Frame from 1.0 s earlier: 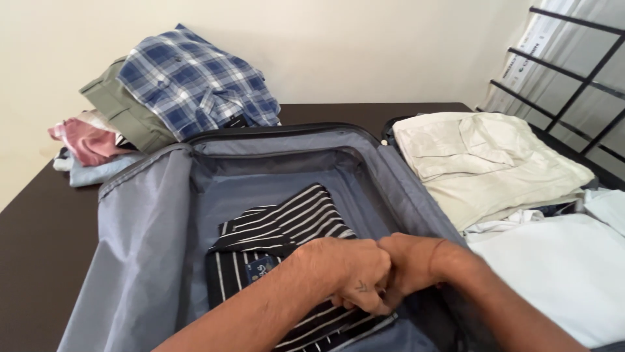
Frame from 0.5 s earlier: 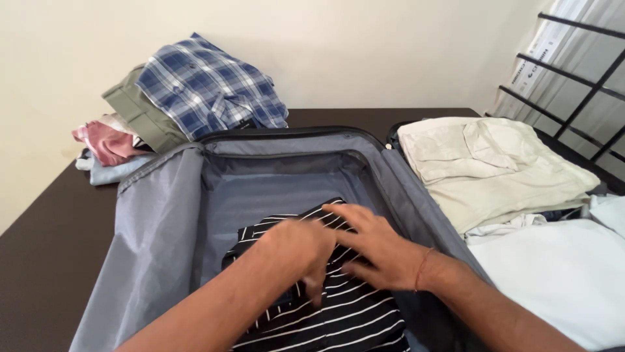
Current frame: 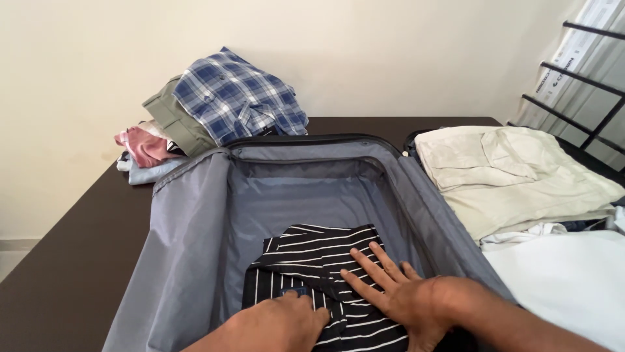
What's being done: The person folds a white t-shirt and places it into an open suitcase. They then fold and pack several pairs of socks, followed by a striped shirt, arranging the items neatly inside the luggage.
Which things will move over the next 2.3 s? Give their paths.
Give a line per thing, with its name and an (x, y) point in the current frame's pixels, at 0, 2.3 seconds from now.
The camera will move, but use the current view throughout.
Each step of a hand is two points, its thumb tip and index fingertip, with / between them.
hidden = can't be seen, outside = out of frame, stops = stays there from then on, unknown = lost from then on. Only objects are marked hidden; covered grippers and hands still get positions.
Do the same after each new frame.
black and white striped shirt: (322, 288) (318, 257)
right hand: outside/(345, 273) (303, 276)/(278, 247)

